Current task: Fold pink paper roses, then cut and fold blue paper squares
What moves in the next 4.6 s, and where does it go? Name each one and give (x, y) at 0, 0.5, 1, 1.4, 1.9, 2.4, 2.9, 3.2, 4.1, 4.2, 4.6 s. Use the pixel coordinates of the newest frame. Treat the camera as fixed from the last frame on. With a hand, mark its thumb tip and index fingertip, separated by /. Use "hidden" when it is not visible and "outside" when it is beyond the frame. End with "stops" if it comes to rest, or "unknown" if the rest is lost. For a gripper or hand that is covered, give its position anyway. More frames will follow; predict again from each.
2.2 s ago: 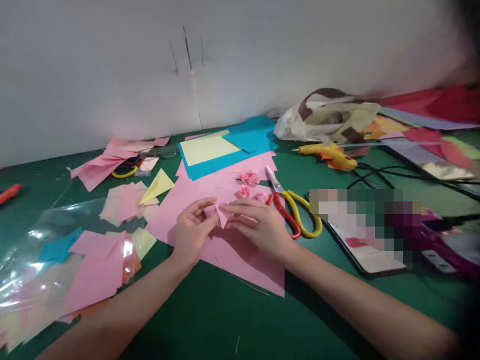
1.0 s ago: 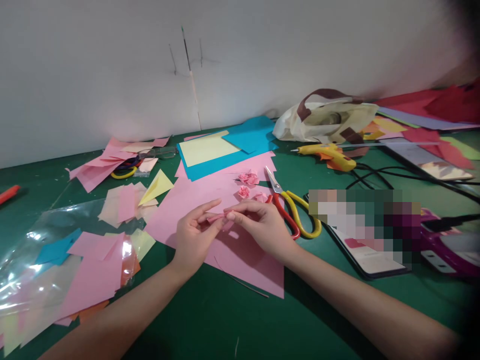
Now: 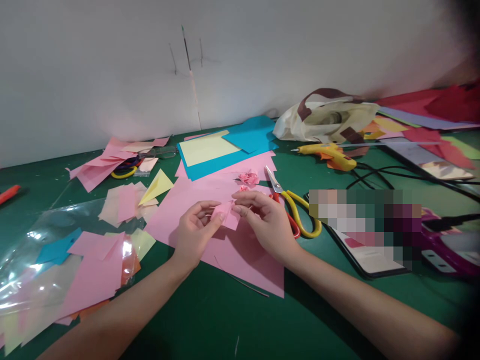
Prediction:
left hand: (225, 212)/(219, 206) (223, 213)/(214, 208) (226, 219)/(211, 209) (226, 220)/(211, 209) (223, 211)/(216, 203) (225, 215)/(220, 202) (219, 209)/(209, 200) (213, 209)/(218, 207) (222, 213)/(222, 209) (221, 213)/(221, 208) (221, 211)/(223, 211)
right hand: (236, 206)/(232, 200) (231, 211)/(225, 195) (232, 212)/(224, 213) (222, 221)/(224, 219) (228, 215)/(232, 218) (230, 216)/(233, 221) (230, 218)/(235, 208) (229, 218)/(227, 209) (230, 212)/(232, 210) (231, 211)/(235, 207) (226, 217)/(224, 207)

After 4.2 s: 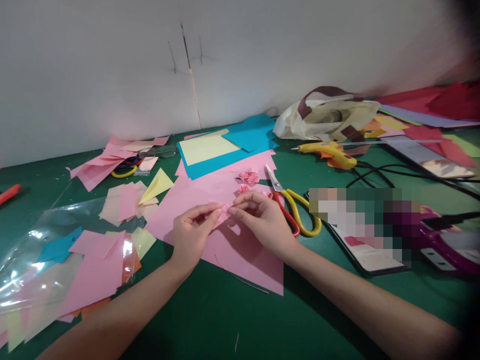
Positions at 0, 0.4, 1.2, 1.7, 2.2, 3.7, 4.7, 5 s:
left hand: (221, 211)/(221, 206) (221, 209)/(223, 210) (229, 219)/(225, 204) (224, 215)/(227, 209) (223, 213)/(222, 207) (220, 210)/(222, 209) (216, 207)/(211, 193) (215, 205)/(208, 194)
right hand: (231, 209)/(235, 205) (226, 216)/(224, 206) (232, 206)/(235, 209) (229, 213)/(225, 208) (228, 213)/(227, 213) (227, 218)/(221, 209) (231, 212)/(222, 206) (227, 220)/(218, 211)

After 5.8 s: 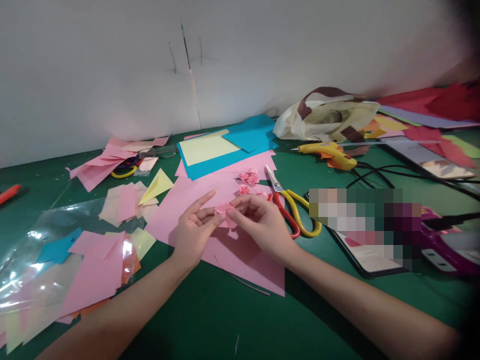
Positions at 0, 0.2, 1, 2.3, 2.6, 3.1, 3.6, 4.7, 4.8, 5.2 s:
left hand: (227, 214)/(216, 191) (222, 211)/(210, 190) (234, 219)/(228, 202) (232, 217)/(227, 199) (236, 220)/(229, 202) (220, 207)/(213, 193) (218, 205)/(213, 194) (226, 213)/(214, 194) (225, 212)/(214, 194) (229, 216)/(226, 209)
right hand: (231, 212)/(231, 209) (229, 214)/(231, 203) (228, 215)/(228, 221) (229, 213)/(226, 218) (228, 214)/(228, 224) (228, 216)/(228, 215) (236, 213)/(225, 213) (233, 210)/(233, 200) (231, 211)/(231, 198) (233, 211)/(231, 215)

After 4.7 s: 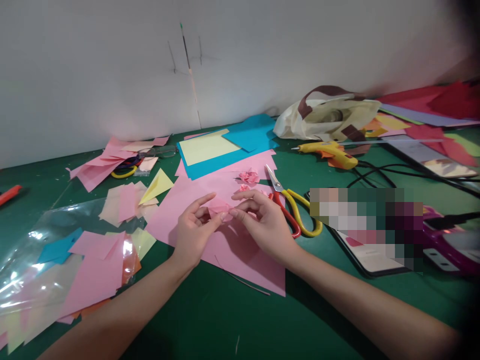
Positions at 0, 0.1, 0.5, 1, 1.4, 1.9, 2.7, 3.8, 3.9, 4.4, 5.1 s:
small folded pink origami paper: (221, 210) (221, 209) (221, 211) (227, 208) (231, 208) (229, 210) (226, 208) (229, 211) (229, 211) (224, 212) (224, 214)
left hand: (226, 213)/(214, 194) (225, 212)/(214, 194) (229, 216)/(226, 209) (223, 210)/(218, 200) (224, 212)/(223, 204) (224, 212)/(224, 209) (222, 208)/(216, 204) (229, 216)/(224, 216) stops
right hand: (233, 210)/(233, 200) (231, 210)/(231, 198) (233, 211)/(231, 215) (226, 214)/(226, 200) (235, 211)/(232, 197) (232, 211)/(227, 205) (229, 217)/(230, 220) (229, 213)/(232, 221) (229, 212)/(234, 223) (235, 211)/(235, 210) (236, 215)/(229, 216)

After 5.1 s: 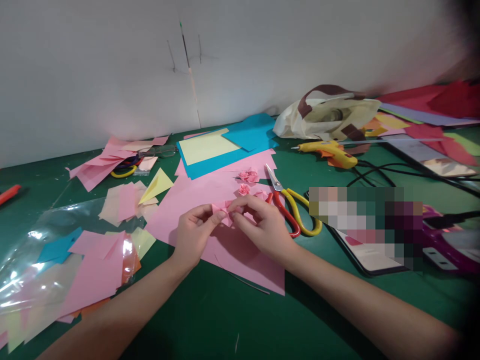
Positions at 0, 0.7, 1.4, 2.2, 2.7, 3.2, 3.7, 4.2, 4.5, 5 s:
left hand: (227, 211)/(227, 216) (224, 217)/(216, 195) (224, 216)/(229, 217) (221, 219)/(225, 215) (209, 210)/(211, 194) (214, 209)/(216, 199) (219, 211)/(221, 202) (218, 208)/(219, 200) (226, 214)/(222, 201) (227, 217)/(219, 201)
right hand: (236, 214)/(229, 215) (233, 215)/(239, 205) (234, 216)/(229, 213) (231, 222)/(223, 215) (226, 222)/(220, 210) (231, 217)/(222, 213) (230, 213)/(227, 216) (231, 214)/(227, 218) (232, 211)/(230, 217) (226, 214)/(226, 200)

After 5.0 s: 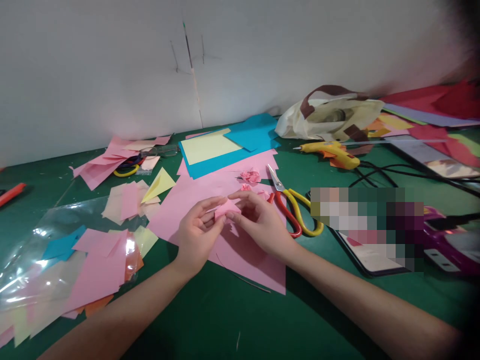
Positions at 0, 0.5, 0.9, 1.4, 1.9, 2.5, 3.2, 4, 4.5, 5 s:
left hand: (229, 216)/(222, 200) (232, 215)/(223, 209) (217, 208)/(208, 194) (222, 215)/(218, 201) (225, 216)/(226, 198) (224, 215)/(224, 200) (226, 218)/(217, 194) (225, 215)/(232, 209) (225, 212)/(226, 213) (222, 216)/(227, 208)
right hand: (228, 213)/(228, 200) (236, 205)/(239, 208) (228, 217)/(226, 203) (227, 219)/(226, 214) (228, 220)/(228, 207) (229, 217)/(225, 205) (231, 208)/(225, 207) (232, 212)/(231, 214) (232, 212)/(233, 193) (228, 218)/(228, 213)

